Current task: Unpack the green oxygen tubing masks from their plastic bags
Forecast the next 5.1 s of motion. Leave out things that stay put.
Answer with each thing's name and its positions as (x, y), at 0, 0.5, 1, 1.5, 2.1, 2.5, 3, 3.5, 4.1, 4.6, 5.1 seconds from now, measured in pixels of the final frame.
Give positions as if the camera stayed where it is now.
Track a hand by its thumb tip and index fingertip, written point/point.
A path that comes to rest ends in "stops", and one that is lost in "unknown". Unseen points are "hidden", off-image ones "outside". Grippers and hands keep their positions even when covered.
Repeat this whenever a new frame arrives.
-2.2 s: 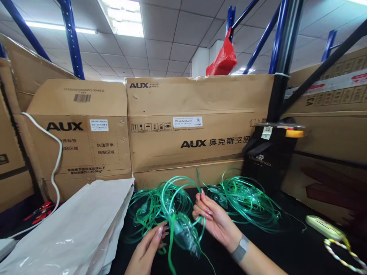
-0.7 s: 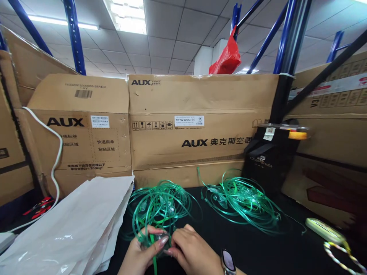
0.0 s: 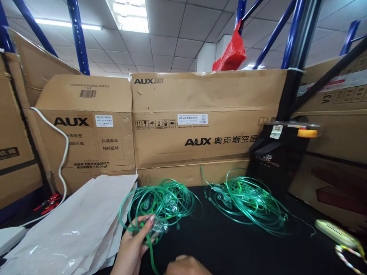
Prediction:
clear green oxygen mask: (159, 228) (163, 232) (165, 238) (166, 246) (167, 245) (167, 245) (167, 247) (165, 243) (166, 244) (165, 243) (165, 240)
coil of green oxygen tubing: (141, 216) (145, 219) (151, 221) (154, 223) (152, 224) (151, 224) (152, 225) (150, 223) (150, 224) (148, 223) (147, 222)
green elastic strap: (151, 251) (153, 253) (155, 254) (157, 256) (156, 256) (156, 256) (157, 256) (156, 254) (157, 255) (156, 254) (155, 252)
left hand: (155, 219)/(151, 217) (158, 219)/(156, 219) (162, 224)/(161, 225) (168, 231)/(165, 234) (167, 230)/(164, 233) (166, 231)/(163, 233) (168, 232)/(165, 236) (165, 228)/(160, 232) (166, 230)/(162, 234) (165, 227)/(161, 233) (163, 225)/(159, 230)
right hand: (163, 274)/outside (176, 239)/(172, 229) (177, 250)/(174, 240) (178, 255)/(175, 247) (173, 246)/(175, 247) (174, 243)/(174, 248) (176, 242)/(174, 249) (169, 256)/(172, 242) (172, 244)/(174, 246) (170, 246)/(172, 245) (175, 251)/(174, 242)

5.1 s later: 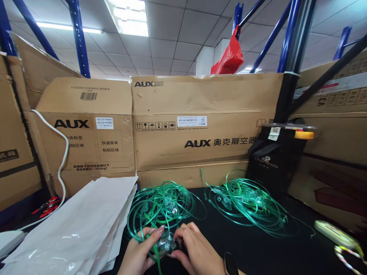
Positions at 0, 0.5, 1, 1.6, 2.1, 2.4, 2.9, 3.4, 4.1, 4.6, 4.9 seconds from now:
clear green oxygen mask: (166, 243) (167, 243) (164, 241) (167, 249) (166, 240) (166, 238) (169, 246) (170, 243) (173, 230) (173, 233) (175, 228)
coil of green oxygen tubing: (148, 225) (149, 225) (146, 223) (153, 228) (148, 224) (150, 224) (154, 228) (152, 226) (157, 227) (158, 230) (146, 227)
green elastic strap: (157, 255) (159, 257) (156, 257) (160, 258) (157, 254) (154, 253) (155, 256) (158, 255) (162, 245) (164, 247) (159, 240)
left hand: (164, 227)/(160, 232) (167, 230)/(163, 234) (164, 228)/(160, 235) (169, 235)/(164, 242) (162, 225)/(161, 226) (162, 225)/(161, 220) (166, 227)/(164, 226) (165, 229)/(166, 229) (161, 224)/(158, 226) (161, 224)/(159, 234) (151, 217)/(146, 232)
right hand: (176, 254)/(175, 244) (178, 248)/(177, 245) (177, 245)/(177, 249) (174, 250)/(180, 259) (176, 250)/(181, 257) (187, 225)/(189, 233) (240, 183)/(241, 188) (201, 200)/(200, 208) (183, 221)/(187, 225) (180, 225)/(185, 236) (190, 234)/(186, 242)

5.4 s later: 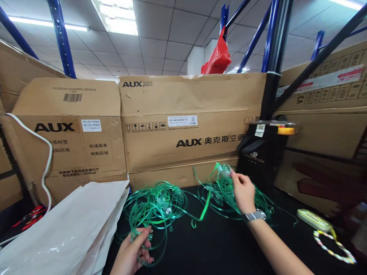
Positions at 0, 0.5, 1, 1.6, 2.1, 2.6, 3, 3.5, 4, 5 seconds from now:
clear green oxygen mask: (224, 173) (191, 192) (167, 229) (181, 210) (172, 237) (169, 256) (169, 249) (175, 228) (182, 219) (170, 252)
coil of green oxygen tubing: (149, 237) (150, 237) (157, 240) (155, 241) (165, 246) (165, 247) (164, 246) (168, 245) (170, 245) (163, 247)
green elastic strap: (205, 205) (204, 213) (161, 250) (150, 245) (159, 242) (162, 243) (160, 238) (154, 248) (155, 252) (161, 236)
left hand: (153, 225)/(150, 230) (157, 229)/(156, 233) (160, 232)/(157, 237) (153, 225)/(154, 230) (159, 233)/(165, 232) (163, 235)/(160, 242) (159, 231)/(156, 244) (161, 233)/(157, 247) (163, 235)/(159, 251) (159, 234)/(157, 236)
right hand: (231, 171)/(228, 177) (199, 189)/(199, 196) (177, 225)/(178, 233) (189, 200)/(190, 212) (178, 219)/(181, 229) (168, 238)/(173, 247) (172, 237)/(176, 243) (180, 212)/(182, 221) (188, 202)/(189, 210) (168, 239)/(172, 242)

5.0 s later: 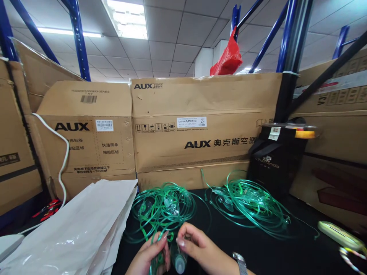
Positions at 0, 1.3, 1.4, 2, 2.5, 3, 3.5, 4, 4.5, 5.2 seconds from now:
clear green oxygen mask: (179, 256) (184, 261) (184, 258) (189, 243) (196, 226) (221, 193) (234, 192) hidden hidden hidden
coil of green oxygen tubing: (172, 250) (176, 250) (176, 250) (178, 248) (178, 245) (176, 247) (176, 247) (163, 241) (169, 241) (198, 189)
green elastic strap: (170, 238) (172, 242) (172, 240) (172, 237) (168, 239) (166, 236) (157, 255) (159, 228) (156, 236) (192, 235)
left hand: (168, 236)/(166, 238) (172, 235)/(168, 256) (172, 235)/(168, 256) (171, 234)/(168, 254) (169, 237)/(166, 254) (167, 230)/(169, 243) (164, 231)/(171, 233) (153, 223)/(157, 220) (156, 222)/(161, 223) (172, 240)/(175, 247)
right hand: (178, 242)/(181, 245) (177, 247)/(180, 257) (178, 243)/(182, 253) (183, 225)/(188, 237) (194, 209)/(198, 220) (219, 186)/(218, 187) (229, 185)/(227, 179) (184, 231)/(179, 215) (184, 231)/(181, 221) (216, 192)/(214, 192)

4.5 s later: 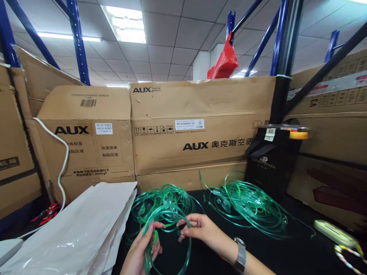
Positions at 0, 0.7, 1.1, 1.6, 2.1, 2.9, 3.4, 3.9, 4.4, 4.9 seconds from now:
coil of green oxygen tubing: (167, 241) (196, 190) (181, 208) (206, 190) (162, 240) (192, 237) (182, 244) (182, 249) (175, 244) (217, 186)
green elastic strap: (155, 237) (190, 235) (172, 233) (155, 231) (169, 237) (169, 237) (169, 237) hidden hidden hidden
left hand: (154, 223)/(160, 224) (170, 240)/(174, 248) unknown
right hand: (183, 231)/(180, 222) (213, 193)/(211, 193) (198, 204)/(196, 206) (215, 190)/(214, 189) (191, 236)/(177, 234) (200, 198)/(194, 203) (201, 195)/(196, 193) (185, 218)/(176, 225) (184, 236)/(184, 244) (230, 177)/(224, 178)

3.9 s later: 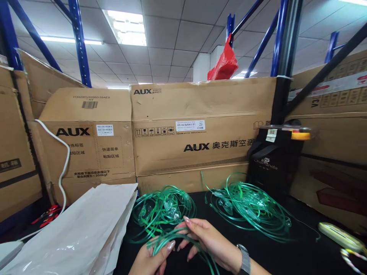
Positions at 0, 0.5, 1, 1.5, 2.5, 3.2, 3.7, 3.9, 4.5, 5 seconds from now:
coil of green oxygen tubing: (183, 252) (177, 247) (219, 187) (241, 212) stops
green elastic strap: hidden hidden hidden hidden (184, 265) (224, 201) (226, 208) stops
thin green twist tie: (190, 259) (190, 259) (190, 259) (190, 259) (196, 242) hidden hidden hidden hidden hidden
left hand: (171, 240)/(171, 252) (171, 241)/(172, 265) (170, 241)/(175, 234) (170, 245)/(174, 232) (162, 233)/(165, 226) (162, 232)/(165, 226) (162, 233)/(165, 227) (162, 233)/(165, 227) (162, 235)/(165, 228) (164, 235)/(167, 232)
right hand: (186, 220)/(178, 228) (186, 239)/(186, 247) (232, 179)/(226, 180) (238, 183)/(246, 170) outside/(196, 273) (245, 179)/(248, 181) (250, 182)/(259, 182) (251, 183)/(257, 183) (195, 226)/(181, 209) (187, 230)/(187, 232)

